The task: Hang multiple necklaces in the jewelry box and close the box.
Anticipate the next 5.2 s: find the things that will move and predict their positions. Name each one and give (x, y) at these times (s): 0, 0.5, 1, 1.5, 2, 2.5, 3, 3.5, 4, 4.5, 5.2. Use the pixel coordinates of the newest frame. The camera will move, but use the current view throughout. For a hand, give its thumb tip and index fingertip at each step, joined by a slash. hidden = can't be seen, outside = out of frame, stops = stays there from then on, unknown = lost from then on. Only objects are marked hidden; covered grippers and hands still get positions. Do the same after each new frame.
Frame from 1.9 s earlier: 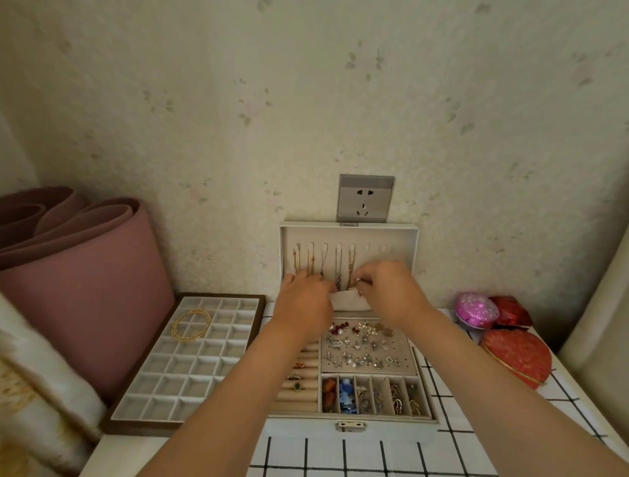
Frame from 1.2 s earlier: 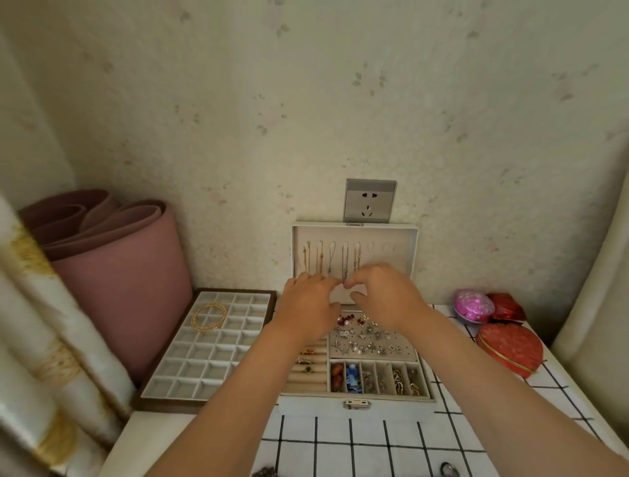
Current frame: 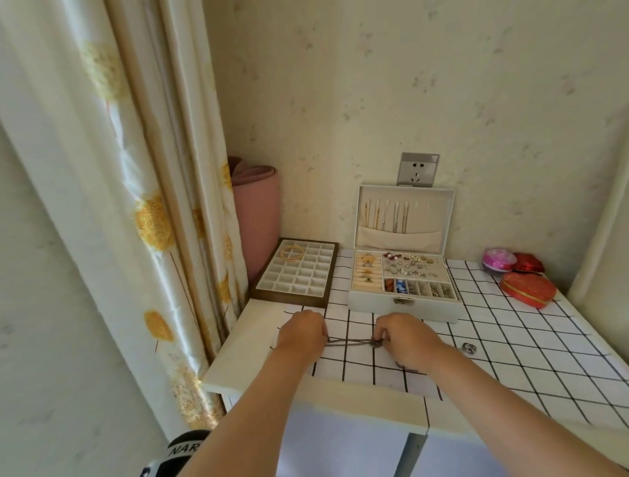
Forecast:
thin silver necklace with ring pendant: (468, 348) (468, 348) (468, 348) (468, 348) (468, 348) (468, 348) (438, 334) (446, 334) (447, 332) (440, 331) (438, 329)
gray metal chain necklace: (362, 342) (405, 347) (419, 340) (438, 345) (418, 350) (412, 352) (411, 342) (420, 346) (420, 338) (408, 335) (403, 336)
dark chain necklace with pendant: (336, 342) (389, 339) (392, 334) (390, 317) (363, 338) (349, 339) (357, 337) (366, 331) (341, 336) stops
left hand: (320, 331)/(326, 331) (367, 296)/(369, 296) (379, 285)/(383, 299) (399, 280)/(392, 292) (353, 304)/(348, 316) (318, 319)/(318, 320) (384, 319)/(389, 319) (381, 312)/(388, 323) (392, 306)/(389, 307) (381, 295)/(384, 298) (379, 295)/(380, 304)
right hand: (386, 339)/(373, 338) (374, 300)/(366, 300) (396, 292)/(393, 302) (435, 303)/(435, 311) (416, 318)/(410, 322) (400, 334)/(391, 331) (394, 309)/(385, 303) (395, 316)/(394, 323) (393, 311)/(383, 304) (388, 297)/(385, 299) (386, 301)/(382, 304)

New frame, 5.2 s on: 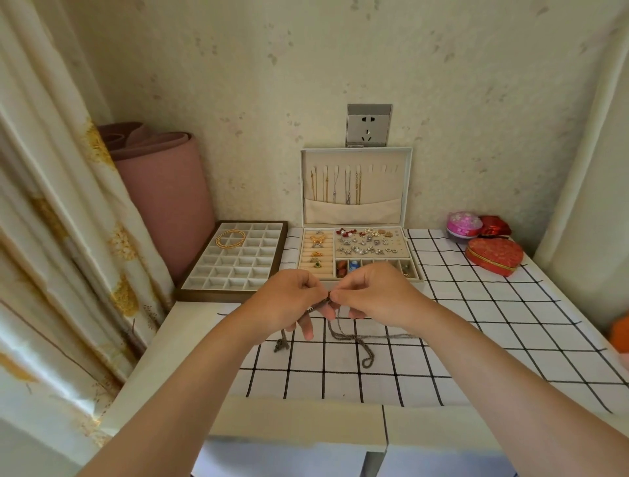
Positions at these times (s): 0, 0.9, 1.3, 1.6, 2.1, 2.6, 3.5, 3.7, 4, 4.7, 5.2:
thin silver necklace with ring pendant: (388, 336) (379, 317) (346, 324) (336, 331) (335, 309) (301, 318) (341, 325) (347, 323) (342, 334) (314, 330) (329, 322)
gray metal chain necklace: (352, 338) (339, 324) (322, 322) (310, 346) (285, 332) (293, 328) (304, 339) (304, 339) (304, 339) (296, 331) (291, 325)
dark chain necklace with pendant: (285, 338) (280, 339) (278, 339) (278, 338) (261, 339) (271, 339) (271, 342) (271, 342) (273, 342) (256, 344) (239, 345)
left hand: (324, 287)/(326, 298) (297, 289)/(301, 306) (287, 275)/(291, 283) (285, 276)/(289, 280) (254, 296)/(277, 304) (298, 292)/(312, 289) (308, 307)/(306, 308) (293, 321)/(297, 312) (256, 338)/(259, 335) (295, 321)/(297, 329) (289, 305)/(279, 310)
right hand: (333, 294)/(328, 297) (386, 224)/(370, 241) (349, 315)/(354, 306) (356, 295)/(355, 318) (404, 284)/(414, 306) (308, 318)/(299, 310) (344, 280)/(344, 299) (375, 268)/(388, 294) (391, 320)/(401, 321) (320, 321)/(321, 330) (341, 277)/(347, 299)

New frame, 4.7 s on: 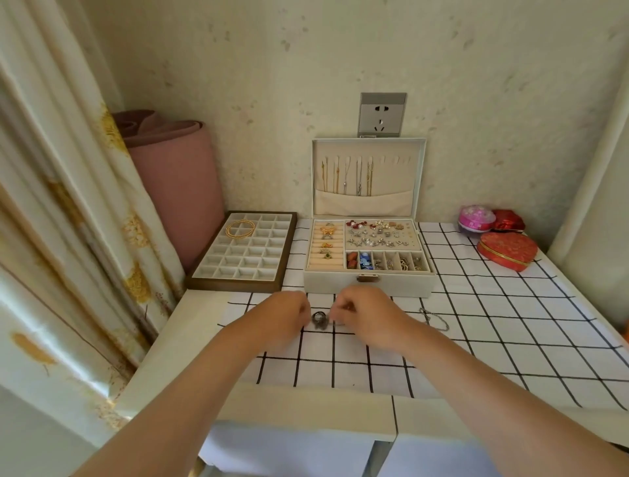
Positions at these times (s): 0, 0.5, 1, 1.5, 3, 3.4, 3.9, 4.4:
thin silver necklace with ring pendant: (324, 320) (341, 312) (332, 326) (321, 318) (353, 307) (371, 329) (370, 311) (374, 330)
gray metal chain necklace: (308, 320) (302, 314) (292, 334) (303, 327) hidden hidden hidden (244, 337)
dark chain necklace with pendant: (268, 332) (252, 332) (276, 338) hidden hidden hidden (283, 344) (283, 344)
left hand: (305, 311)/(306, 319) (300, 295)/(290, 300) (283, 318)/(280, 316) (308, 314)/(306, 315) (348, 301)/(355, 302) (350, 311)/(357, 306) (295, 324)/(306, 329) (372, 282)/(381, 299)
right hand: (330, 312)/(331, 320) (352, 268)/(358, 290) (351, 318)/(347, 321) (331, 306)/(327, 315) (363, 303)/(361, 305) (370, 283)/(375, 311) (406, 256)/(426, 274) (374, 272)/(389, 292)

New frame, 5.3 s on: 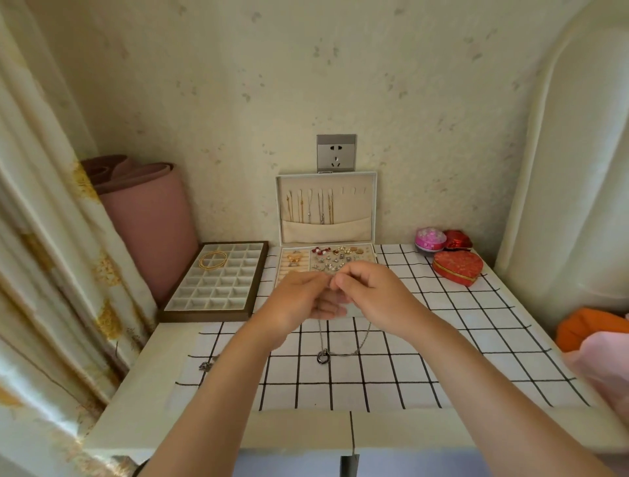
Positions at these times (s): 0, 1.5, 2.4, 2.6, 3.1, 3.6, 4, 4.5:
thin silver necklace with ring pendant: (336, 349) (349, 225) (342, 214) (341, 213) (347, 207) (340, 203) stops
left hand: (328, 276)/(346, 289) (331, 179)/(331, 186) (337, 205)/(340, 216) (337, 208)/(346, 211) (327, 224)/(334, 216) (338, 228)/(338, 221) (339, 225)/(337, 222) (321, 224)/(321, 213)
right hand: (336, 277)/(332, 290) (356, 174)/(354, 178) (337, 214)/(346, 224) (338, 218)/(338, 226) (349, 210)/(350, 218) (342, 182)/(339, 185) (344, 220)/(345, 224) (325, 221)/(318, 224)

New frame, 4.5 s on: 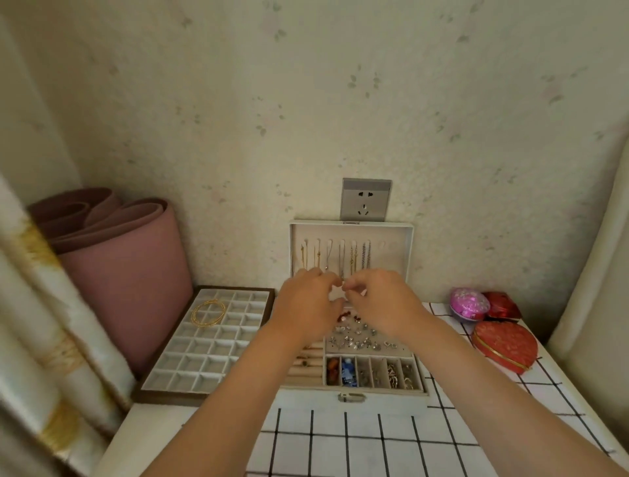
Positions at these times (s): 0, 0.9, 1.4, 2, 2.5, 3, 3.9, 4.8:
gray metal chain necklace: hidden outside (335, 474) (357, 463) (344, 454) (327, 456) (351, 463) (353, 470)
dark chain necklace with pendant: hidden outside (313, 475) outside outside outside outside outside
left hand: (344, 293)/(344, 276) (213, 468)/(225, 460) (312, 439)/(310, 446) (370, 389)/(371, 399) (330, 364)/(333, 377) (298, 460)/(295, 467) (341, 457)/(344, 459) (335, 434)/(340, 444)
right hand: (350, 290)/(340, 291) (232, 476)/(229, 474) (366, 465)/(367, 463) (362, 437)/(354, 437) (346, 437)/(341, 450) (343, 466)/(343, 468) (355, 415)/(348, 430) (347, 428)/(343, 439)

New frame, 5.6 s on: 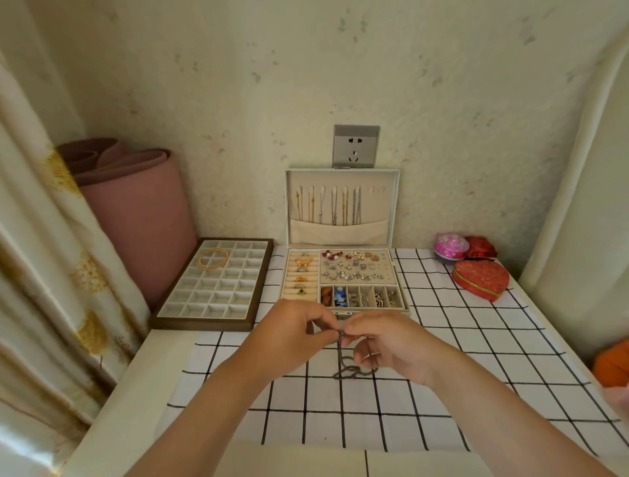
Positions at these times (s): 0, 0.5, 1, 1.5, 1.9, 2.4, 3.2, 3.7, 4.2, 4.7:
gray metal chain necklace: (344, 354) (346, 357) (352, 350) (354, 318) (372, 331) (411, 353) (361, 336) (379, 197) (370, 210) (368, 219)
dark chain necklace with pendant: (349, 371) (352, 373) (326, 358) (343, 317) (294, 342) (264, 374) (282, 367) hidden hidden hidden
left hand: (338, 331)/(345, 331) (338, 317)/(340, 324) (336, 317)/(347, 327) (287, 278)/(282, 289) (272, 279)/(265, 297) (299, 351)/(295, 358) (360, 259)/(368, 276) (370, 177)/(366, 202) (363, 186)/(366, 203) (371, 202)/(376, 209)
right hand: (342, 332)/(336, 335) (342, 328)/(334, 332) (366, 320)/(353, 322) (404, 287)/(417, 302) (417, 294)/(415, 297) (370, 302)/(371, 321) (377, 259)/(372, 273) (386, 177)/(387, 179) (382, 181)/(384, 186) (373, 209)/(366, 214)

